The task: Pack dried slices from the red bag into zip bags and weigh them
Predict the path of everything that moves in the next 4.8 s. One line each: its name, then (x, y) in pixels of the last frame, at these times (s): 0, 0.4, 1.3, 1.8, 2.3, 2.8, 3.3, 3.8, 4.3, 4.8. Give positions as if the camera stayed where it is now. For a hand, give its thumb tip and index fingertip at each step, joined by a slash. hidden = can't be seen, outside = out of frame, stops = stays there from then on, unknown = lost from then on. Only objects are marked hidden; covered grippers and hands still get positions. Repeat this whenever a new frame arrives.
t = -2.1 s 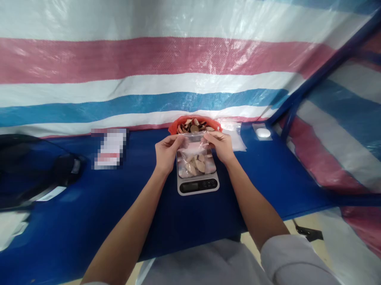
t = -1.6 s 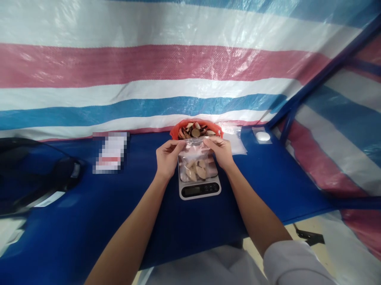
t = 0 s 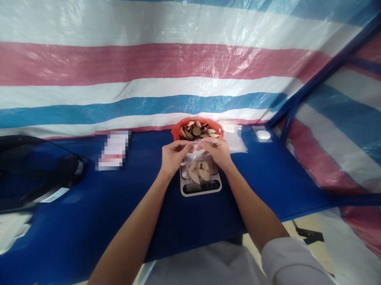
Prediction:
clear zip bag of dried slices: (197, 165) (197, 164) (196, 165) (197, 165) (197, 165) (197, 164) (196, 160) (177, 157) (148, 147) (147, 143)
left hand: (193, 144)/(193, 146) (192, 143)/(191, 145) (196, 145)/(194, 145) (194, 144)/(193, 145) (193, 144)/(192, 145) (190, 143)/(189, 145) (187, 140)/(186, 141) (170, 135)/(171, 136) (136, 140)/(130, 130) (145, 147)/(146, 142)
right hand: (198, 142)/(198, 145) (202, 143)/(201, 147) (201, 144)/(199, 150) (200, 144)/(199, 146) (199, 144)/(198, 144) (199, 142)/(200, 145) (203, 140)/(202, 144) (184, 146)/(183, 142) (153, 134)/(150, 133) (153, 137)/(146, 126)

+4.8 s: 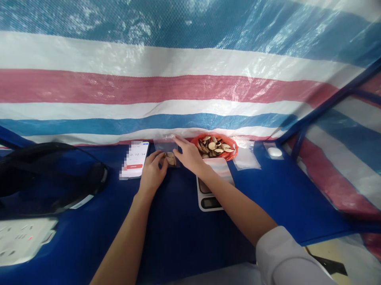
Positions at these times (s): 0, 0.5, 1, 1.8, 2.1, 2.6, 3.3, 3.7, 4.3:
left hand: (166, 158)/(166, 153) (162, 158)/(164, 152) (168, 158)/(170, 152) (190, 171)/(189, 161) (190, 171)/(188, 161) (191, 171)/(189, 161) (191, 172)/(190, 161) (191, 172)/(190, 161) (189, 168)/(190, 161)
right hand: (174, 149)/(168, 138) (169, 161)/(163, 154) (181, 163)/(176, 159) (238, 170)/(235, 161) (238, 171)/(234, 161) (238, 170)/(233, 161) (240, 163)/(236, 158) (242, 161)/(238, 159) (254, 155)/(249, 154)

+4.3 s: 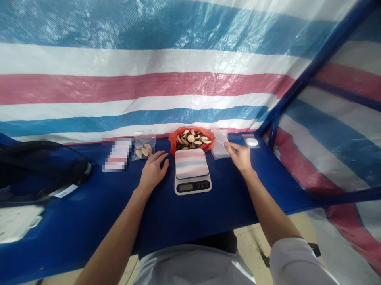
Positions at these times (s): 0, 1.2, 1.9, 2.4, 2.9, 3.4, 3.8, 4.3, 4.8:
clear zip bag: (222, 145) (196, 151) (182, 146) (180, 139) (179, 145) (177, 152) (176, 156) stops
left hand: (167, 159)/(169, 154) (189, 143)/(190, 141) (174, 135)/(177, 133) (172, 137)/(172, 140) (173, 138)/(170, 140) (173, 140)/(171, 140) (177, 135)/(177, 147) (178, 139)/(178, 145) (181, 143)/(180, 147)
right hand: (226, 145)/(223, 145) (206, 138)/(202, 139) (181, 139)/(180, 139) (187, 132)/(187, 133) (185, 126)/(184, 126) (182, 137)/(182, 139) (180, 141)/(179, 143) (180, 142)/(180, 144) (181, 143)/(184, 148)

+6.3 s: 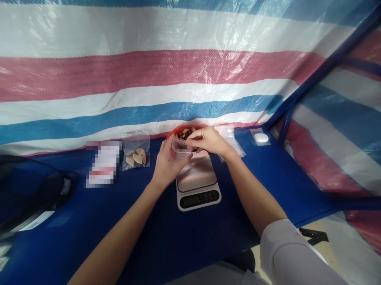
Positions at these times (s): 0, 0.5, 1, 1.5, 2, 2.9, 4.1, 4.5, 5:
clear zip bag: (181, 154) (183, 154) (183, 155) (182, 154) (176, 151) (170, 150) (174, 149) (177, 150) (181, 154)
handful of dried slices: hidden hidden hidden hidden hidden hidden (205, 136) (194, 132) (188, 138)
left hand: (192, 155)/(178, 133) (193, 158)/(181, 136) (194, 159)/(183, 138) (194, 157)/(184, 141) (187, 151)/(178, 139) (180, 145)/(172, 135) (184, 143)/(178, 133) (189, 148)/(183, 134) (194, 152)/(192, 143)
right hand: (186, 143)/(185, 147) (187, 140)/(185, 143) (181, 151)/(182, 156) (182, 149)/(177, 146) (186, 142)/(182, 139) (199, 135)/(194, 130) (202, 134)/(193, 130) (200, 134)/(193, 125) (195, 143)/(186, 135)

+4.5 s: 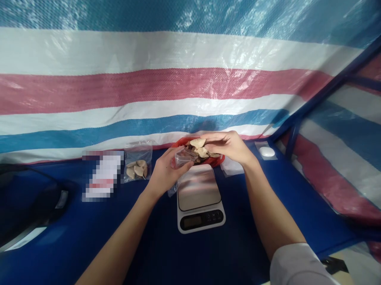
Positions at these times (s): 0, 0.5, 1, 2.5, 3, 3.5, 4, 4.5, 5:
clear zip bag: (180, 165) (184, 169) (185, 170) (177, 164) (177, 164) (178, 165) (184, 168) (185, 170) (183, 173)
handful of dried slices: (199, 146) (193, 153) (192, 161) hidden hidden hidden hidden hidden hidden
handful of dried slices: hidden hidden hidden hidden (212, 151) (210, 150) (198, 154) (191, 162) (187, 164)
left hand: (193, 163)/(188, 147) (198, 168)/(197, 157) (200, 171)/(196, 151) (190, 160)/(180, 141) (190, 162)/(181, 143) (192, 163)/(183, 144) (198, 170)/(192, 146) (199, 172)/(192, 145) (200, 173)/(192, 146)
right hand: (205, 149)/(198, 139) (200, 158)/(191, 150) (201, 165)/(189, 158) (214, 147)/(209, 144) (211, 155)/(205, 153) (209, 152)/(207, 153) (202, 161)/(191, 152) (196, 167)/(193, 172) (191, 167)/(194, 172)

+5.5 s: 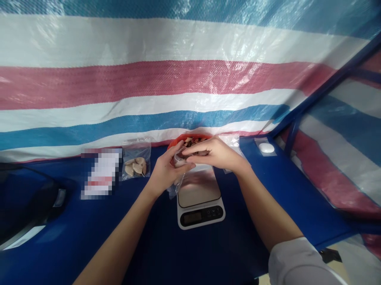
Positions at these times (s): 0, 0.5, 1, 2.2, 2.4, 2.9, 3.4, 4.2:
clear zip bag: (178, 172) (177, 170) (173, 170) (203, 176) (203, 176) (198, 171) stops
left hand: (195, 165)/(186, 140) (187, 162)/(182, 140) (180, 150)/(178, 153) (192, 184)/(191, 168) (188, 183)/(188, 166) (171, 189)/(171, 173) stops
right hand: (188, 160)/(181, 158) (187, 157)/(182, 159) (184, 164)/(181, 161) (218, 169)/(217, 162) (221, 166)/(218, 160) (227, 177)/(223, 168) stops

